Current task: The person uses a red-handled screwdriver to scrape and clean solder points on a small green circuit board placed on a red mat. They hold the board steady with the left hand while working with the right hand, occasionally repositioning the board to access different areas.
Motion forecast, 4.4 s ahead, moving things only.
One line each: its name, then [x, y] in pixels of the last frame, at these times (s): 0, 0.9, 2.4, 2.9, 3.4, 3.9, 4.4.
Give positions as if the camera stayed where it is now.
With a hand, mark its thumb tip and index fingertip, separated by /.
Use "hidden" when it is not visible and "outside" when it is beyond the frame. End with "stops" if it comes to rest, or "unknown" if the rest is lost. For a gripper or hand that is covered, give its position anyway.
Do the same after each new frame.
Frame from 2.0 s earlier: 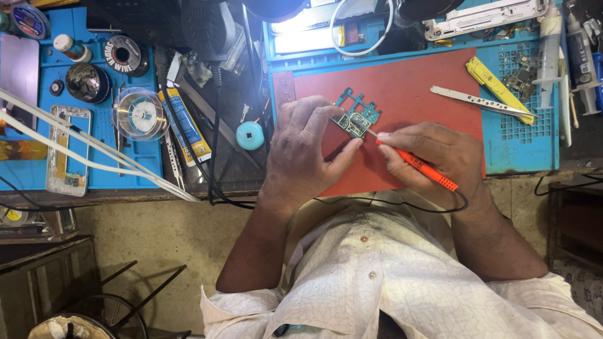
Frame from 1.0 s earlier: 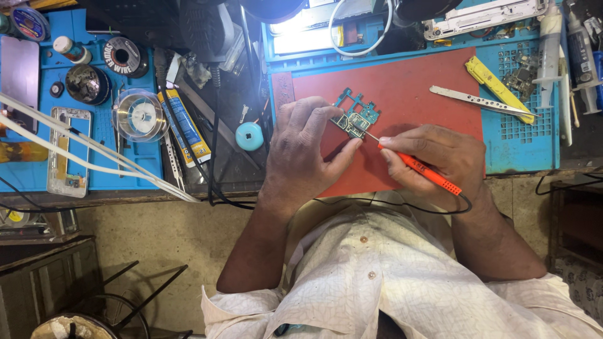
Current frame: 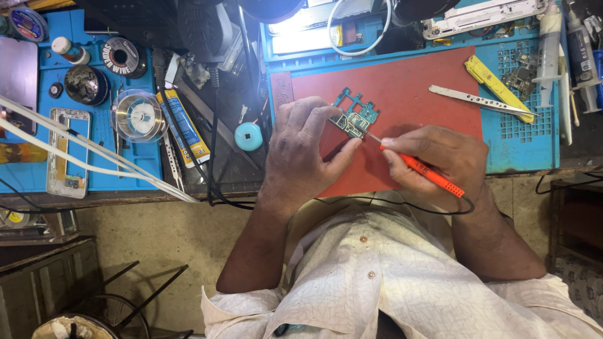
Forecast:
red-handled corded soldering tool: [422, 169] [424, 166] [417, 165] [421, 160] [445, 156] [426, 162] [421, 164]
left hand: [355, 142]/[339, 113] [356, 141]/[340, 112] [355, 140]/[339, 111] [356, 142]/[340, 113] [351, 146]/[334, 85] [353, 146]/[325, 75] [358, 147]/[322, 76]
right hand: [389, 153]/[390, 142] [390, 151]/[390, 137] [386, 153]/[384, 136] [387, 148]/[387, 132] [410, 132]/[411, 123] [390, 145]/[393, 134] [389, 145]/[389, 133]

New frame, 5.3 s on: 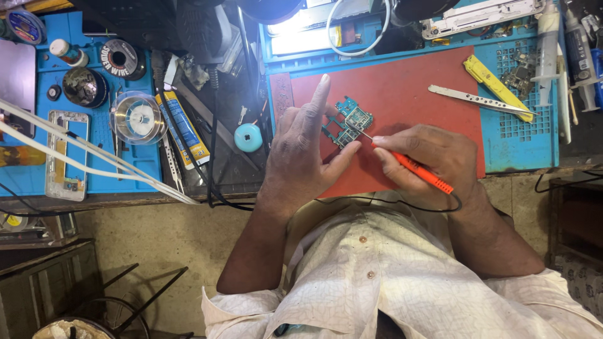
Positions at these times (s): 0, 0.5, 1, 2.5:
red-handled corded soldering tool: [413, 167] [415, 169] [421, 167] [395, 176]
left hand: [358, 147]/[323, 77] [358, 147]/[324, 77] [358, 147]/[324, 78] [390, 200]/[409, 191]
right hand: [383, 151]/[382, 137] [387, 149]/[388, 139] [390, 146]/[391, 135] [379, 171]/[385, 155]

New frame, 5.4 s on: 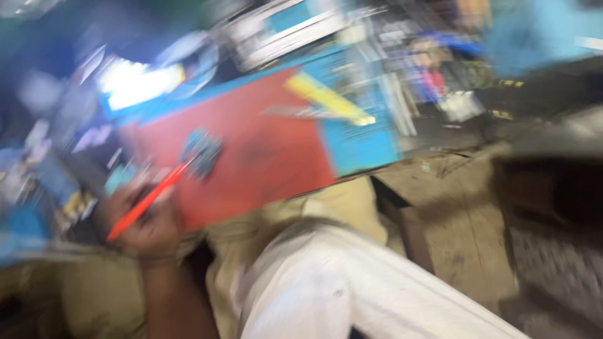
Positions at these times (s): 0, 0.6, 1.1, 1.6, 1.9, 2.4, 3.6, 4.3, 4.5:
red-handled corded soldering tool: [148, 201] [144, 202] [135, 206] [130, 216] stops
black paper cup of tea: hidden hidden hidden [276, 329] hidden hidden [420, 210] [439, 125] [430, 126]
left hand: [168, 182]/[151, 176] [160, 189]/[141, 184] [152, 192]/[134, 193] [151, 202]/[137, 204] [152, 200]/[133, 202] [151, 201]/[135, 204] [148, 200]/[129, 202] stops

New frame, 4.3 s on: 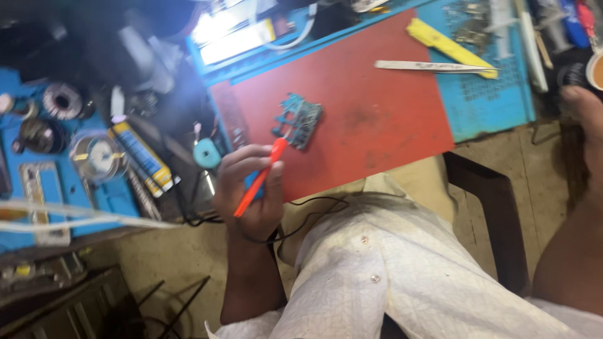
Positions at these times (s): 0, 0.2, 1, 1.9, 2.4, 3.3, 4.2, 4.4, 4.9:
red-handled corded soldering tool: [261, 177] [263, 176] [394, 138] [375, 132] [362, 145] [414, 119] [387, 133] [388, 133] [381, 138]
small green circuit board: [299, 121] [299, 121] [288, 121] [283, 113] [284, 112] [294, 119] [291, 96] stops
left hand: [277, 159]/[263, 160] [281, 161]/[265, 161] [308, 149]/[255, 97] [302, 142]/[251, 88] [302, 142]/[253, 90] [286, 141]/[263, 83] [310, 123]/[256, 59] [311, 125]/[251, 62] [309, 124]/[248, 62]
right hand: [543, 81]/[580, 59] [483, 138]/[527, 111] [346, 123]/[352, 113] [334, 126]/[331, 112] [327, 131]/[324, 116] [369, 106]/[367, 102] [349, 124]/[345, 110] [351, 125]/[345, 108] [347, 128]/[342, 109]

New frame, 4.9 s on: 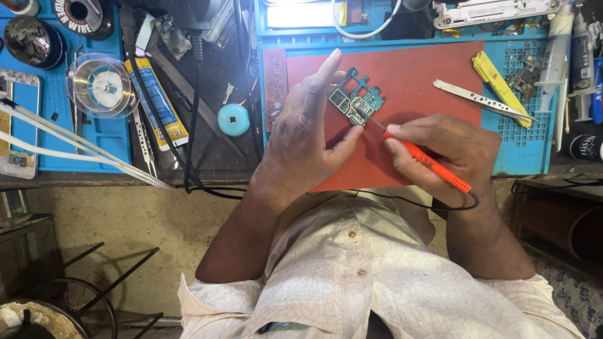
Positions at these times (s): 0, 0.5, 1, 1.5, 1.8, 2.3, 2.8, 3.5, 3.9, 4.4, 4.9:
red-handled corded soldering tool: [428, 161] [426, 156] [419, 162] [426, 155] [426, 160] [429, 158] [429, 160] [422, 167] [431, 163] [429, 169] [442, 160]
small green circuit board: [356, 99] [356, 98] [355, 99] [360, 98] [364, 100] [362, 102] [366, 99] [362, 104] [366, 102] [368, 104] [363, 106]
left hand: [359, 129]/[334, 52] [357, 129]/[337, 55] [358, 130]/[339, 56] [355, 131]/[345, 58] [354, 130]/[353, 62] [332, 129]/[339, 60] [328, 129]/[341, 65] [331, 127]/[341, 66] [342, 128]/[345, 67] [353, 129]/[355, 80] [352, 133]/[351, 76]

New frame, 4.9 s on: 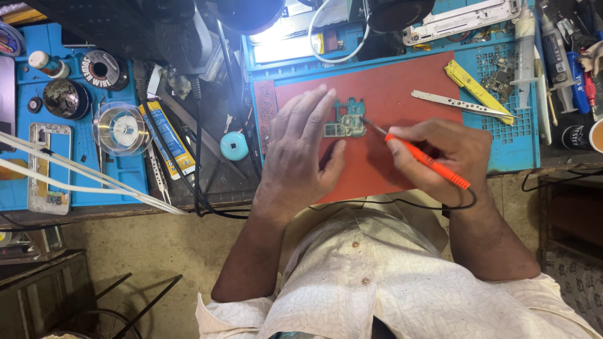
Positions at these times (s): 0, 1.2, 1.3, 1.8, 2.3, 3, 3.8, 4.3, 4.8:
red-handled corded soldering tool: [427, 161] [418, 170] [419, 165] [422, 161] [414, 173] [422, 165] [416, 174] [422, 166] [418, 169]
small green circuit board: [346, 120] [347, 131] [346, 130] [350, 133] [352, 132] [358, 135] [360, 131] [361, 132] [359, 137]
left hand: [340, 145]/[330, 95] [357, 160]/[336, 96] [358, 160]/[336, 97] [344, 162]/[339, 91] [358, 159]/[331, 89] [350, 169]/[347, 95] [362, 162]/[336, 92] [357, 160]/[335, 90] [352, 157]/[342, 91]
right hand: [392, 148]/[393, 135] [387, 153]/[388, 137] [387, 151]/[388, 134] [388, 152]/[387, 135] [388, 152]/[387, 137] [386, 153]/[388, 138] [389, 155]/[389, 138] [388, 152]/[389, 136] [386, 160]/[384, 142]

